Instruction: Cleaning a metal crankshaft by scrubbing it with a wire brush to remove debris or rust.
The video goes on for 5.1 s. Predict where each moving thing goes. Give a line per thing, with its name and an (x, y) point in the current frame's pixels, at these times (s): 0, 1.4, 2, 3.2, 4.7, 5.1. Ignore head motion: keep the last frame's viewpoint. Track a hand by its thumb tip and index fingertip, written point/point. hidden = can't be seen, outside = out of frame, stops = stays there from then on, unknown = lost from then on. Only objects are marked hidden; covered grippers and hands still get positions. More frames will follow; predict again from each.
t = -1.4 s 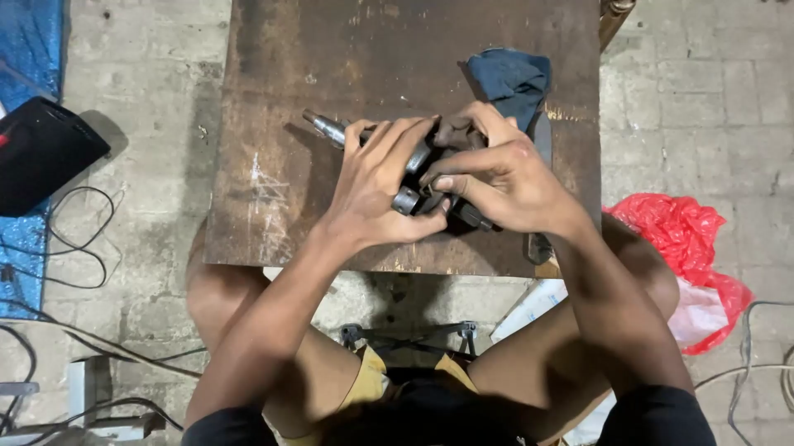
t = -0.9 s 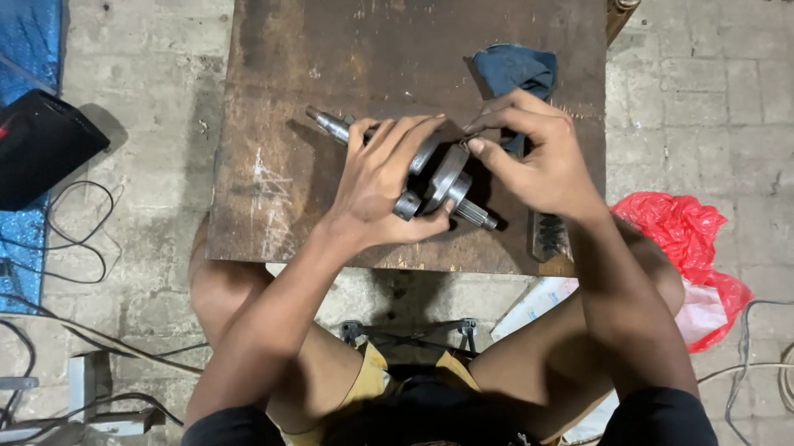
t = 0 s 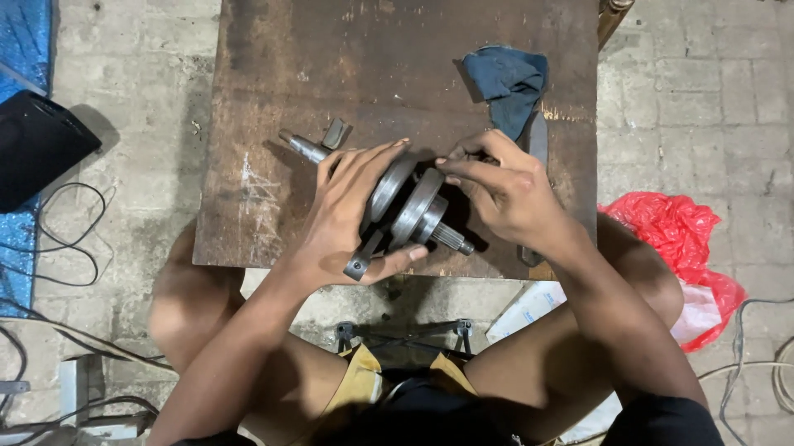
small dark scrap of sandpaper: (443, 171) (424, 201) (431, 194) (422, 189) (430, 185) (410, 203)
right hand: (463, 177)/(443, 166) (443, 190)/(426, 202) (446, 184)/(428, 188) (445, 188)/(426, 183) (443, 190)/(427, 182) (432, 204)/(411, 201)

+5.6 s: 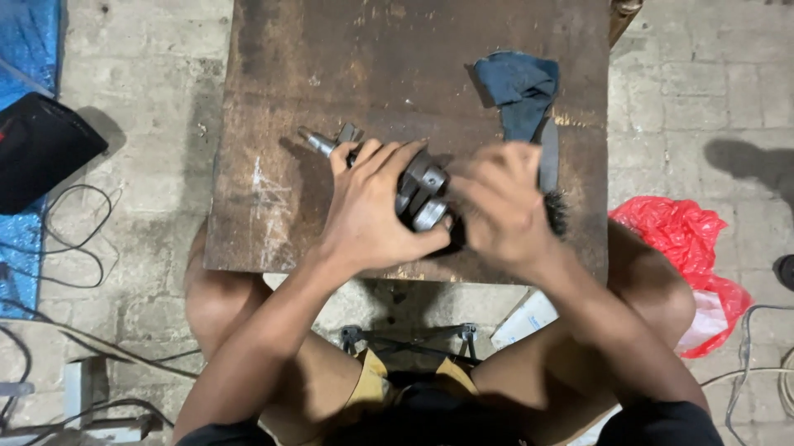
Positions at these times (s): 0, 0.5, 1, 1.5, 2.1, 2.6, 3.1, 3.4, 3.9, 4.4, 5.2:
small dark scrap of sandpaper: (446, 186) (460, 173) (458, 169) (444, 189) (458, 174) (448, 189) (430, 207) (433, 204) (440, 196) (450, 167) (460, 171)
right hand: (467, 190)/(445, 184) (465, 174)/(459, 166) (474, 174)/(462, 169) (461, 186)/(452, 190) (477, 176)/(464, 169) (455, 184)/(450, 182) (437, 204)/(436, 200) (437, 200)/(442, 196) (443, 192)/(452, 186) (455, 169)/(466, 170) (465, 164)/(474, 168)

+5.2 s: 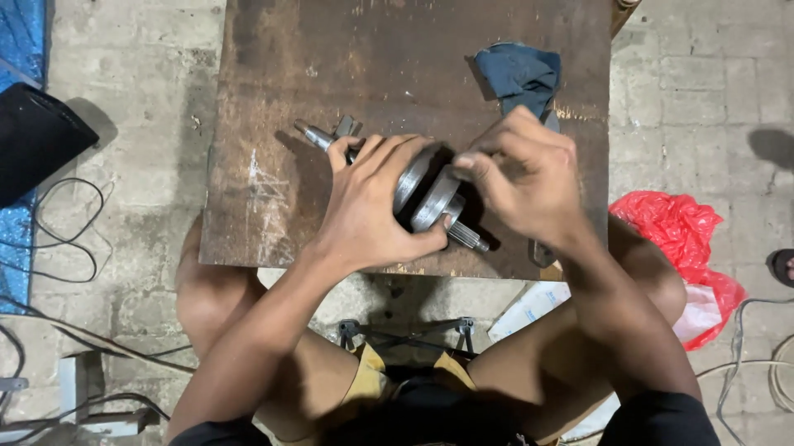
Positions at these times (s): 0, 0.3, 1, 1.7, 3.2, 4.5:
metal crankshaft with connecting rod: (422, 190) (418, 190) (421, 191) (413, 191) (413, 206) (401, 225)
small dark scrap of sandpaper: (458, 165) (432, 198) (443, 167) (414, 216) (447, 178) (424, 195)
left hand: (443, 226)/(433, 146) (442, 226)/(429, 143) (446, 227)/(431, 145) (444, 231)/(431, 148) (441, 243)/(428, 162) (431, 255)/(413, 184)
right hand: (462, 158)/(472, 161) (430, 190)/(439, 194) (445, 163)/(461, 165) (417, 209)/(422, 205) (448, 170)/(459, 176) (431, 187)/(433, 197)

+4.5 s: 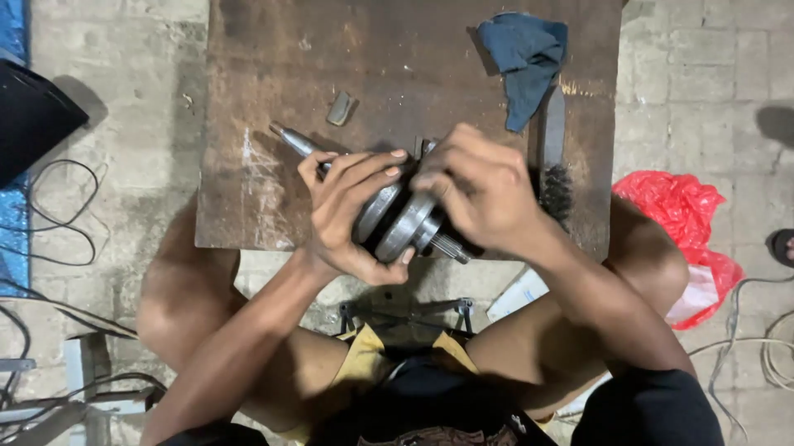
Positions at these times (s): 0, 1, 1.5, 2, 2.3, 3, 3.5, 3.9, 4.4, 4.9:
metal crankshaft with connecting rod: (391, 216) (395, 208) (397, 212) (409, 183) (407, 188) (402, 187) (404, 185) (406, 185) stops
small dark scrap of sandpaper: (416, 183) (470, 198) (477, 190) (486, 182) (492, 176) (415, 182) (412, 223) (435, 177) (433, 172) (421, 216)
left hand: (422, 247)/(404, 172) (399, 287)/(392, 152) (380, 280)/(359, 175) (401, 240)/(367, 140) (420, 258)/(367, 152) (430, 257)/(366, 161) (426, 252)/(363, 158) (434, 256)/(369, 156) (433, 251)/(370, 156) (417, 246)/(376, 153)
right hand: (423, 175)/(426, 185) (475, 201)/(486, 221) (450, 240)/(451, 246) (461, 210)/(477, 215) (496, 178)/(503, 179) (414, 179)/(422, 165) (421, 197)/(409, 199) (435, 174)/(439, 164) (442, 187)/(441, 187) (423, 217)/(428, 221)

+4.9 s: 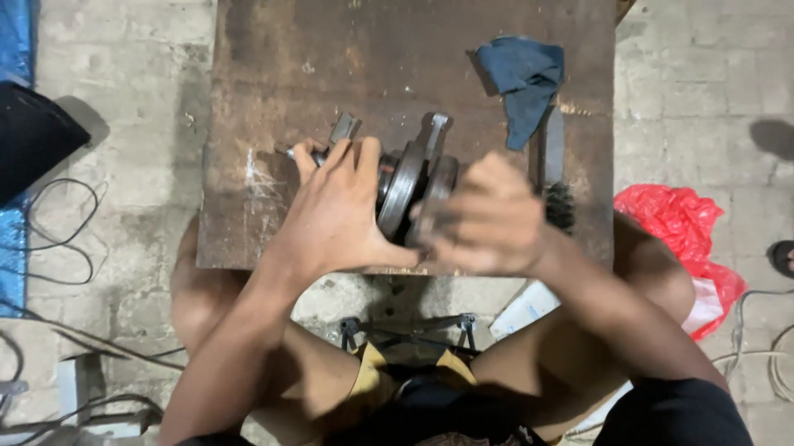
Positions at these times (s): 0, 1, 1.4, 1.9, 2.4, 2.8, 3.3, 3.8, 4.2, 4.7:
metal crankshaft with connecting rod: (411, 197) (414, 194) (406, 199) (405, 202) (408, 206) (411, 207) (413, 209) stops
small dark scrap of sandpaper: (421, 228) (455, 166) (404, 212) (407, 186) (409, 169) (412, 166) (418, 161) (446, 145) (439, 154) (442, 167)
left hand: (417, 257)/(375, 168) (429, 264)/(376, 165) (425, 268)/(392, 127) (427, 270)/(392, 152) (429, 273)/(396, 152) (426, 270)/(398, 152) (432, 274)/(400, 155) (410, 285)/(407, 153) (387, 284)/(422, 159) (410, 277)/(425, 166)
right hand: (423, 229)/(428, 232) (460, 172)/(460, 161) (405, 211)/(406, 206) (411, 195)/(410, 187) (412, 172)/(422, 175) (414, 172)/(419, 166) (420, 163)/(430, 166) (454, 143)/(459, 140) (446, 155)/(451, 152) (449, 170)/(450, 166)

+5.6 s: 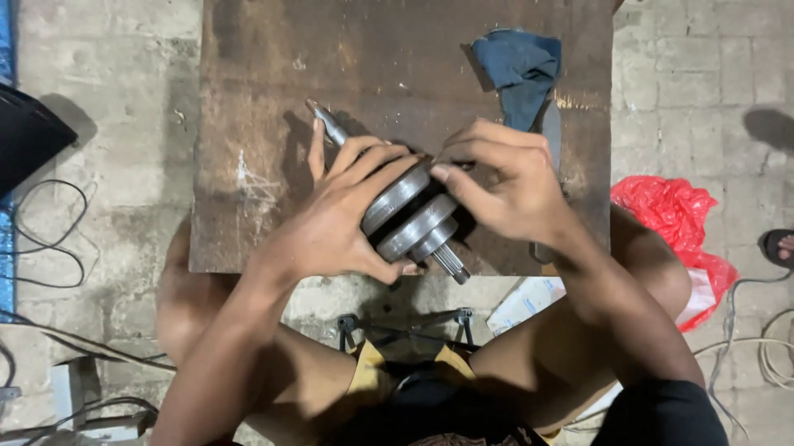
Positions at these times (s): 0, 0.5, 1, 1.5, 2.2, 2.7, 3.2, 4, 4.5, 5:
metal crankshaft with connecting rod: (404, 212) (403, 212) (404, 211) (392, 219) (382, 216) stops
small dark scrap of sandpaper: (434, 167) (435, 169) (442, 165) (464, 160) (427, 219) (413, 212) (401, 211) stops
left hand: (404, 275)/(419, 164) (400, 277)/(418, 163) (397, 274)/(419, 163) (357, 278)/(411, 171) (382, 231)/(401, 157) (378, 207)/(406, 191) (372, 210)/(398, 190) stops
right hand: (440, 173)/(440, 164) (444, 174)/(444, 165) (452, 172)/(448, 163) (470, 163)/(485, 164) (436, 223)/(438, 215) (422, 211)/(419, 187) (407, 202)/(425, 198) (400, 207)/(413, 200) (405, 208)/(420, 198) (410, 211)/(411, 206)

